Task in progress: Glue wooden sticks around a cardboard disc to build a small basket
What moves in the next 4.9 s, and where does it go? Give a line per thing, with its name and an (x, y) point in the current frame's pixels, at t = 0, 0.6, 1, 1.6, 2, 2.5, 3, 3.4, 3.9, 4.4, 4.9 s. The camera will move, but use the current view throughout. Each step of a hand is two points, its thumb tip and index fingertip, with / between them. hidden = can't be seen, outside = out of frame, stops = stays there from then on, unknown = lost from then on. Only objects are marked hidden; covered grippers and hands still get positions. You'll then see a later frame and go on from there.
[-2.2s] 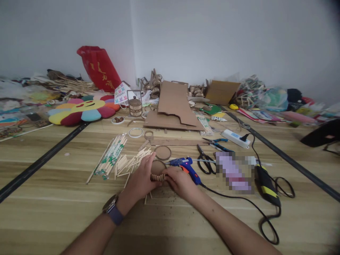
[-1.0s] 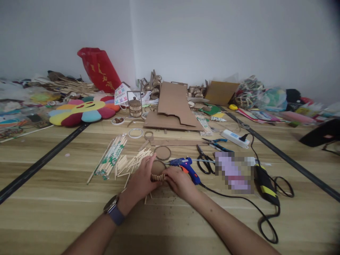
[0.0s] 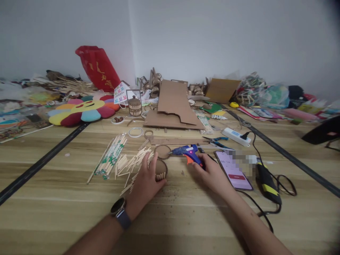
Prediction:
blue hot glue gun: (190, 152) (194, 166) (191, 177) (188, 179) (187, 180) (188, 180) (188, 180) (190, 180) (189, 181) (188, 181) (190, 165)
left hand: (161, 178)/(157, 153) (160, 176)/(157, 153) (159, 176)/(157, 153) (159, 176)/(157, 154) (159, 176)/(157, 154) (159, 177)/(158, 154) (159, 177)/(158, 154) (159, 177)/(158, 154) (159, 177)/(158, 154) (160, 177)/(158, 154) (153, 166)/(149, 152)
right hand: (193, 162)/(192, 157) (186, 174)/(186, 175) (182, 184)/(178, 178) (180, 186)/(176, 179) (180, 186)/(177, 179) (180, 186)/(177, 179) (179, 185)/(177, 179) (181, 186)/(177, 180) (181, 186)/(176, 180) (180, 186)/(177, 180) (188, 170)/(188, 172)

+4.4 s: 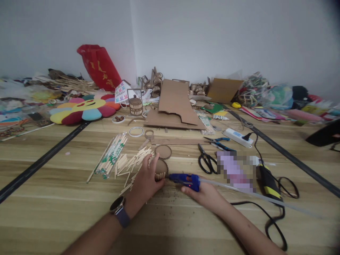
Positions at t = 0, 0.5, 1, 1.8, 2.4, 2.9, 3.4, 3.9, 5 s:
blue hot glue gun: (188, 181) (190, 165) stops
left hand: (159, 177)/(158, 154) (153, 166)/(149, 152) (133, 162)/(134, 166) (159, 175)/(161, 174) (163, 184)/(153, 151) (162, 182)/(155, 152) (161, 180)/(154, 151) (161, 180)/(155, 151) (157, 179)/(156, 153)
right hand: (180, 187)/(177, 181) (188, 171)/(188, 172) (191, 172)/(190, 165) (170, 172)/(166, 176) (169, 174)/(164, 176) (167, 176)/(162, 177) (167, 176)/(163, 176) (166, 176)/(164, 177) (194, 174)/(193, 169)

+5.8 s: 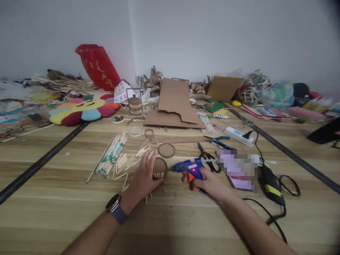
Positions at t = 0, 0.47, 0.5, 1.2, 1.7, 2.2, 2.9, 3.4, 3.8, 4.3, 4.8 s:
blue hot glue gun: (191, 168) (194, 165) (194, 165) (193, 170) (190, 178) (188, 180) (187, 181) (187, 181) (186, 181) (193, 163) (187, 163)
left hand: (159, 177)/(157, 152) (160, 184)/(162, 155) (159, 182)/(160, 154) (157, 178)/(157, 152) (158, 179)/(156, 151) (158, 178)/(155, 151) (158, 178)/(156, 151) (158, 179)/(156, 151) (158, 178)/(156, 151) (155, 168)/(151, 152) (130, 162)/(131, 167)
right hand: (193, 183)/(188, 178) (193, 181)/(188, 176) (193, 181)/(188, 176) (190, 188)/(188, 184) (181, 186)/(179, 183) (180, 186)/(179, 188) (179, 186)/(178, 186) (179, 186)/(178, 185) (180, 185)/(177, 184) (189, 168)/(191, 169) (193, 168)/(191, 166)

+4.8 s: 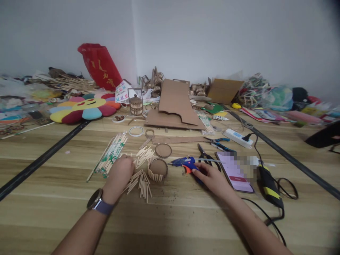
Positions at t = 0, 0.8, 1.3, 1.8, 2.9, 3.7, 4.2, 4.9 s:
blue hot glue gun: (187, 164) (187, 165) (187, 165) (187, 165) (187, 165) (187, 165) (187, 164) (201, 155)
left hand: (130, 162)/(131, 166) (166, 180)/(169, 183) (161, 182)/(157, 154) (158, 180)/(157, 152) (158, 181)/(157, 152) (158, 180)/(158, 152) stops
right hand: (193, 169)/(191, 167) (166, 184)/(158, 174) (169, 175)/(167, 176) (167, 177)/(163, 179) (166, 177)/(161, 176) (166, 178)/(161, 177) (190, 170)/(193, 172) (195, 163)/(196, 165)

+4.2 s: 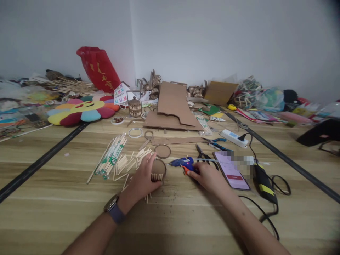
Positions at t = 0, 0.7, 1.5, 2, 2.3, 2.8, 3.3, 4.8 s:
blue hot glue gun: (186, 164) (199, 155) (191, 174) (190, 178) (188, 180) (186, 182) stops
right hand: (189, 170)/(192, 171) (194, 163)/(195, 164) (183, 181)/(180, 178) (181, 183)/(180, 182) (180, 184)/(180, 182) (178, 186)/(178, 185) stops

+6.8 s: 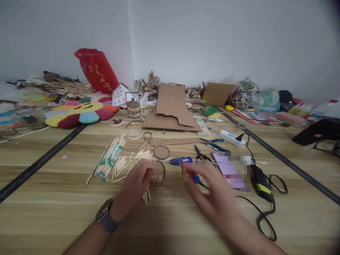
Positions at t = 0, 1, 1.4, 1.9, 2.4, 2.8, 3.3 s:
left hand: (150, 168)/(153, 173) (156, 182)/(154, 155) stops
right hand: (177, 175)/(173, 165) (165, 177)/(165, 177) (166, 178)/(163, 178) (166, 176)/(162, 177) (165, 176)/(162, 178) (169, 171)/(166, 166) (190, 172)/(190, 172)

